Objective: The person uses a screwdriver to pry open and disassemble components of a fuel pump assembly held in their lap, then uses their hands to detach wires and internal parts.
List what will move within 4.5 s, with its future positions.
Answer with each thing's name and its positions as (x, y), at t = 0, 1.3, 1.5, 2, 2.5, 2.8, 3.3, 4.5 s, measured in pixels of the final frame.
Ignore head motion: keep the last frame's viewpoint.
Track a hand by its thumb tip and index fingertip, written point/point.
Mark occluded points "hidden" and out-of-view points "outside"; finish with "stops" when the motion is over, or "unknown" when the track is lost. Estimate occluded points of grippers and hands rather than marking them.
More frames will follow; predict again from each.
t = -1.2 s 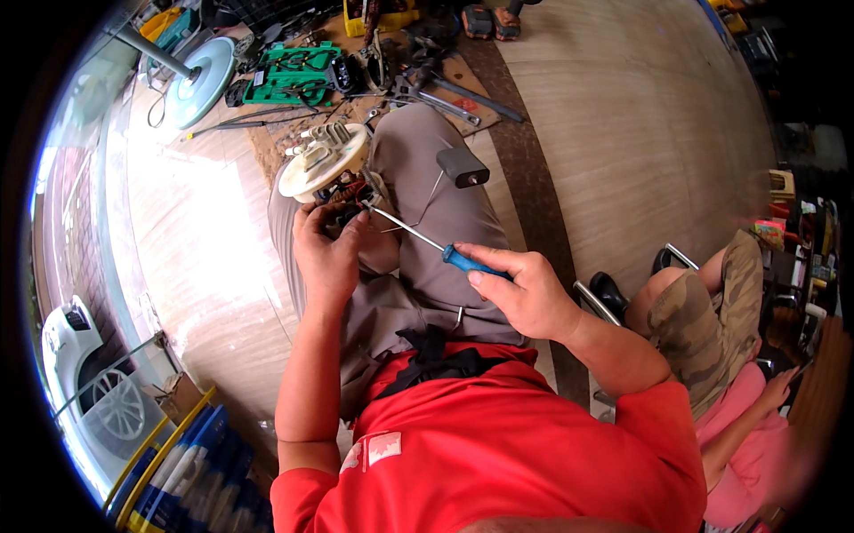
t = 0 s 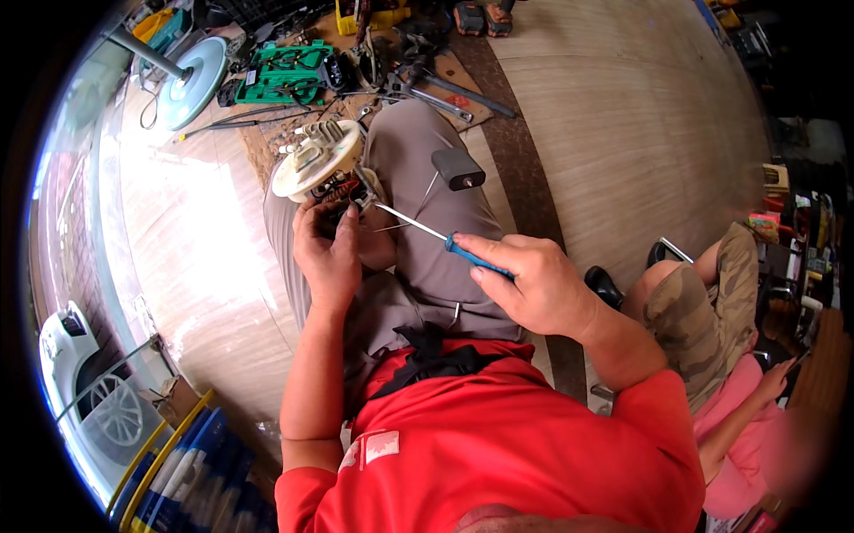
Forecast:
blue-handled screwdriver: (447, 241) (442, 230) (449, 224) (449, 203) (403, 221) (446, 240) (437, 243) (466, 258)
left hand: (345, 212)/(334, 204) (347, 210)/(334, 204) (350, 211)/(335, 204) (355, 213)/(343, 206) (361, 221)/(345, 210) (338, 206)/(330, 199) (330, 204)/(330, 195) (328, 217)/(334, 200)
right hand: (479, 273)/(461, 238) (471, 257)/(456, 230) (483, 250)/(465, 222) (491, 223)/(463, 199) (429, 245)/(414, 215) (476, 269)/(462, 236) (469, 271)/(453, 241) (493, 286)/(477, 253)

